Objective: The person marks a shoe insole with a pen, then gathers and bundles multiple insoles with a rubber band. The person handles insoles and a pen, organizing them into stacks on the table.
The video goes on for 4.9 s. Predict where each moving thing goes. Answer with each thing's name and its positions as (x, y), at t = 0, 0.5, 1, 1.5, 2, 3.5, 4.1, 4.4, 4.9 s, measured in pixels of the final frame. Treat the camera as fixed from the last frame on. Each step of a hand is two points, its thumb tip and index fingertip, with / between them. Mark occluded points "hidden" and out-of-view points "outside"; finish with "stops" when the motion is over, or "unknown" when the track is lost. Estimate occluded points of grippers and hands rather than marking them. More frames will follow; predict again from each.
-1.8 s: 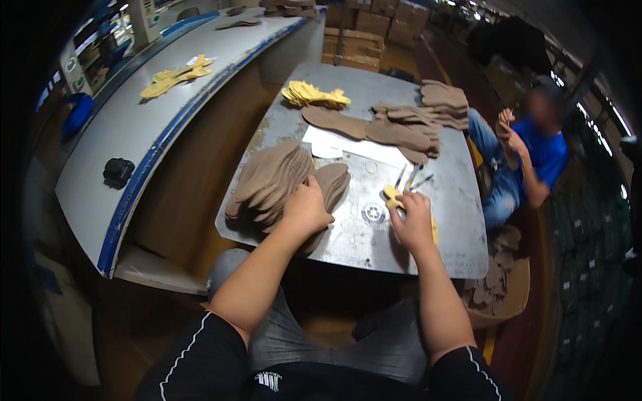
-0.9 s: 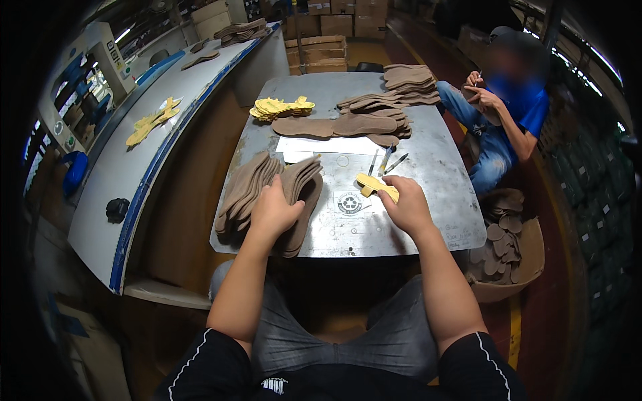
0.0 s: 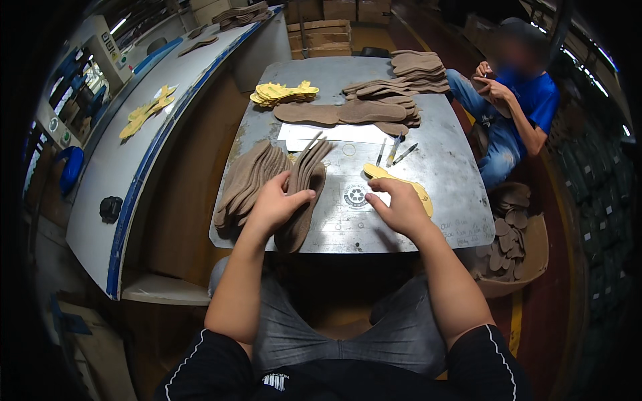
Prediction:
stack of brown insoles: (304, 180) (321, 174) (353, 186) (354, 201) stops
banded bundle of brown insoles: hidden hidden hidden hidden hidden (280, 36) (265, 35) (270, 42) (255, 42)
left hand: (313, 190)/(300, 180) (316, 178)/(337, 182) (341, 190)/(336, 196) (313, 148)/(313, 149) (231, 50)/(220, 46) (240, 61)/(236, 49) stops
right hand: (366, 196)/(371, 185) (322, 233)/(344, 200) (354, 227)/(370, 196) (357, 225)/(380, 200) (308, 105)/(314, 97) (282, 15)/(282, 20) outside/(273, 15) (274, 17)/(286, 22) (268, 17)/(274, 16)

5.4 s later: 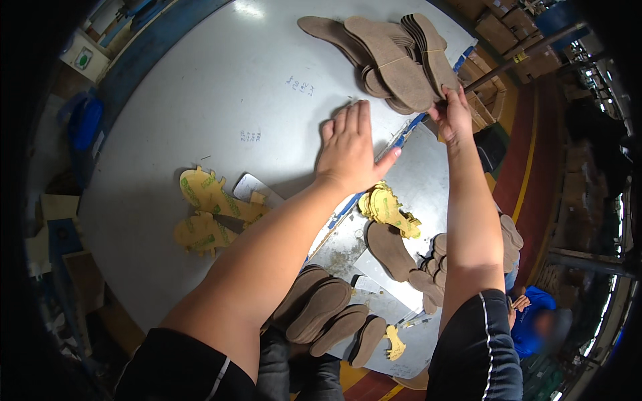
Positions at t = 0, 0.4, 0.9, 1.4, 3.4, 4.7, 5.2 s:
single brown insole: (333, 37) (333, 37) (326, 29) (272, 31) (222, 47) stops
banded bundle of brown insoles: (389, 64) (388, 61) (388, 59) (389, 60) (222, 313) (201, 227) (229, 241)
banded bundle of brown insoles: (431, 53) (430, 51) (434, 52) (433, 53) (257, 239) (273, 307) (262, 293)
banded bundle of brown insoles: (381, 87) (383, 85) (385, 86) (386, 87) (190, 262) (198, 301) (198, 301)
left hand: (391, 147)/(360, 101) (406, 103)/(358, 77) (336, 58)/(349, 44) (272, 38)/(272, 34) (242, 321)/(232, 302) (208, 219)/(213, 195) (239, 233)/(228, 197)
right hand: (443, 85)/(447, 78) (431, 74)/(448, 84) (425, 72)/(464, 89) (425, 73)/(461, 89) (277, 282)/(309, 245) (283, 308)/(282, 296) (264, 299)/(265, 291)

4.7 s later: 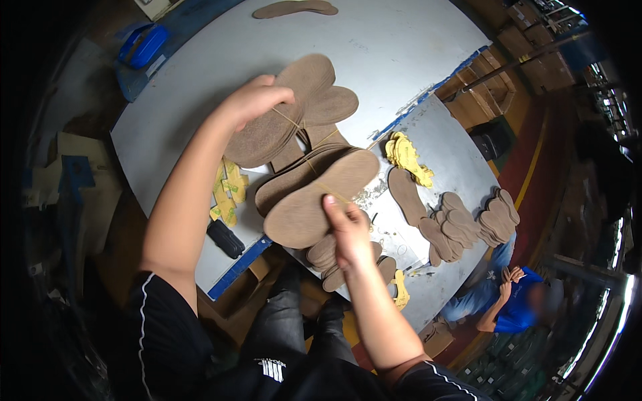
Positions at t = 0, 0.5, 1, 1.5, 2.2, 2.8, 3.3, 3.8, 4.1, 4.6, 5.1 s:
yellow insole template: (400, 291) (400, 291) (400, 291) (400, 291) (400, 291) (400, 291) (400, 291) (400, 291) (400, 291) (407, 278) (394, 279)
banded bundle of brown insoles: (281, 112) (296, 133) (235, 173) (275, 190) (319, 210) (394, 306) (419, 320) (416, 320) (411, 327) stops
banded bundle of brown insoles: (319, 196) (311, 183) (315, 163) (376, 133) (351, 155) (413, 309) (441, 320) (440, 308) (443, 301) (435, 318) (435, 318)
banded bundle of brown insoles: (327, 115) (327, 115) (327, 115) (327, 115) (312, 136) (418, 296) (430, 297) (426, 302) (410, 315) stops
left hand: (289, 106)/(289, 98) (306, 127)/(297, 105) (222, 161)/(235, 157) (268, 182)/(264, 167) (324, 209)/(310, 184) (386, 318)/(389, 296) (421, 323)/(420, 309) (417, 323)/(418, 301) (402, 318)/(407, 306) (406, 284)/(408, 279) (385, 288)/(392, 283)
right hand: (331, 194)/(326, 191) (315, 184)/(312, 184) (320, 168)/(328, 165) (378, 139)/(363, 116) (353, 173)/(357, 142) (413, 317)/(422, 302) (440, 324)/(446, 315) (436, 315)/(443, 305) (440, 311)/(446, 306) (391, 328)/(396, 328) (406, 326)/(405, 325)

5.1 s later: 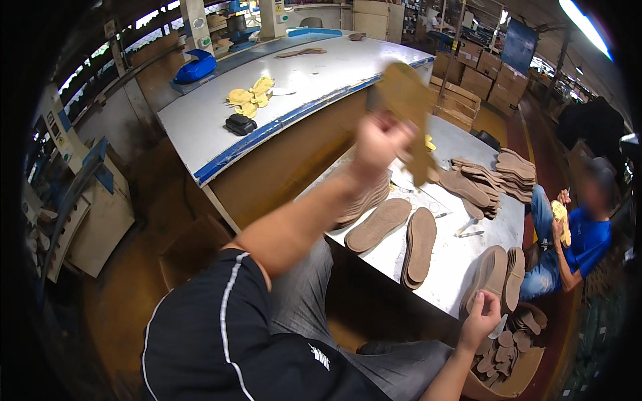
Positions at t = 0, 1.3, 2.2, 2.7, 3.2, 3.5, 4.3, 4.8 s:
yellow insole template: (409, 115) (209, 117) stops
stack of brown insoles: (418, 247) (418, 247) (418, 247) (418, 247) (429, 246) (439, 242) (438, 255) (439, 255)
stack of brown insoles: (378, 224) (378, 224) (390, 218) (387, 228) (400, 223) (394, 225) (404, 227) (404, 227)
single brown insole: hidden hidden hidden hidden hidden hidden (360, 162) (396, 220)
left hand: (407, 131)/(411, 122) (394, 248)/(386, 230) (387, 232)/(394, 197) (395, 228)/(385, 199) (402, 206)/(416, 219) (399, 221)/(398, 220) (358, 168)/(338, 163) (388, 228)/(389, 218)
right hand: (482, 293)/(479, 294) (399, 266)/(429, 247) (401, 270)/(425, 249) (412, 283)/(436, 258) (417, 285)/(441, 259) (423, 274)/(451, 256) (417, 277)/(445, 263) (417, 277)/(443, 267)

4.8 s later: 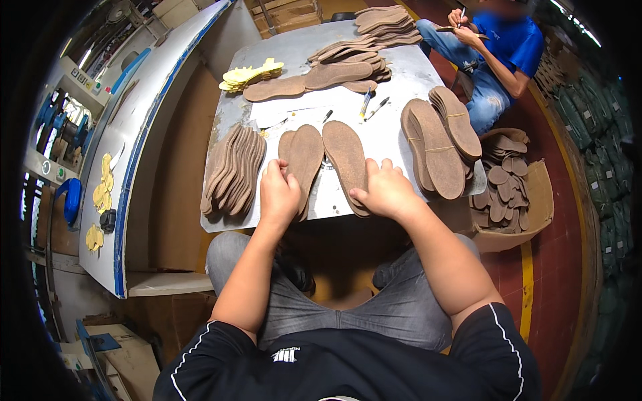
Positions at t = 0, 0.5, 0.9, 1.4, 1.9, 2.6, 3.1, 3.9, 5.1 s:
banded bundle of brown insoles: (433, 148) (433, 148) (425, 144) (421, 136) (310, 204) (307, 213) (303, 216) (307, 207) (287, 181)
single brown insole: (289, 160) (294, 173) (289, 160) (289, 160) (289, 160) (289, 160) (289, 160) (289, 160) hidden
yellow rubber band: (439, 149) (439, 149) (410, 160) (364, 178) (309, 199) (362, 181) (369, 172) hidden hidden
left hand: (288, 173)/(282, 164) (287, 181)/(275, 177) (305, 181)/(296, 165) (337, 197)/(336, 186) (289, 174)/(335, 184) (306, 221)/(333, 207) (288, 216)/(334, 206) (290, 205)/(330, 196) (285, 170)/(305, 159)
right hand: (353, 194)/(373, 163) (338, 186)/(369, 155) (418, 137)/(439, 128) (415, 152)/(432, 120) (340, 207)/(310, 170) (374, 143)/(375, 149) (374, 141)/(369, 140) (385, 133)/(381, 130) (357, 159)/(335, 171)

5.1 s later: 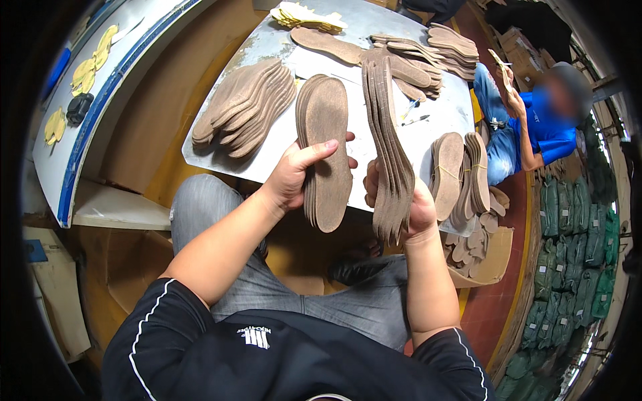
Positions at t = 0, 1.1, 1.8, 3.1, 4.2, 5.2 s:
stack of brown insoles: (388, 150) (331, 155) (342, 182) (336, 169) (300, 155) (305, 158)
banded bundle of brown insoles: (324, 150) (335, 158) (346, 187) (338, 174) (304, 159) (308, 161)
left hand: (334, 139)/(349, 135) (336, 154)/(341, 148) (352, 187)/(343, 174) (305, 184)/(321, 146) (306, 130)/(326, 132) (307, 131)/(327, 144)
right hand: (404, 165)/(376, 164) (341, 183)/(364, 157) (325, 207)/(362, 160) (413, 150)/(423, 151) (419, 135)/(415, 140) (361, 140)/(332, 159)

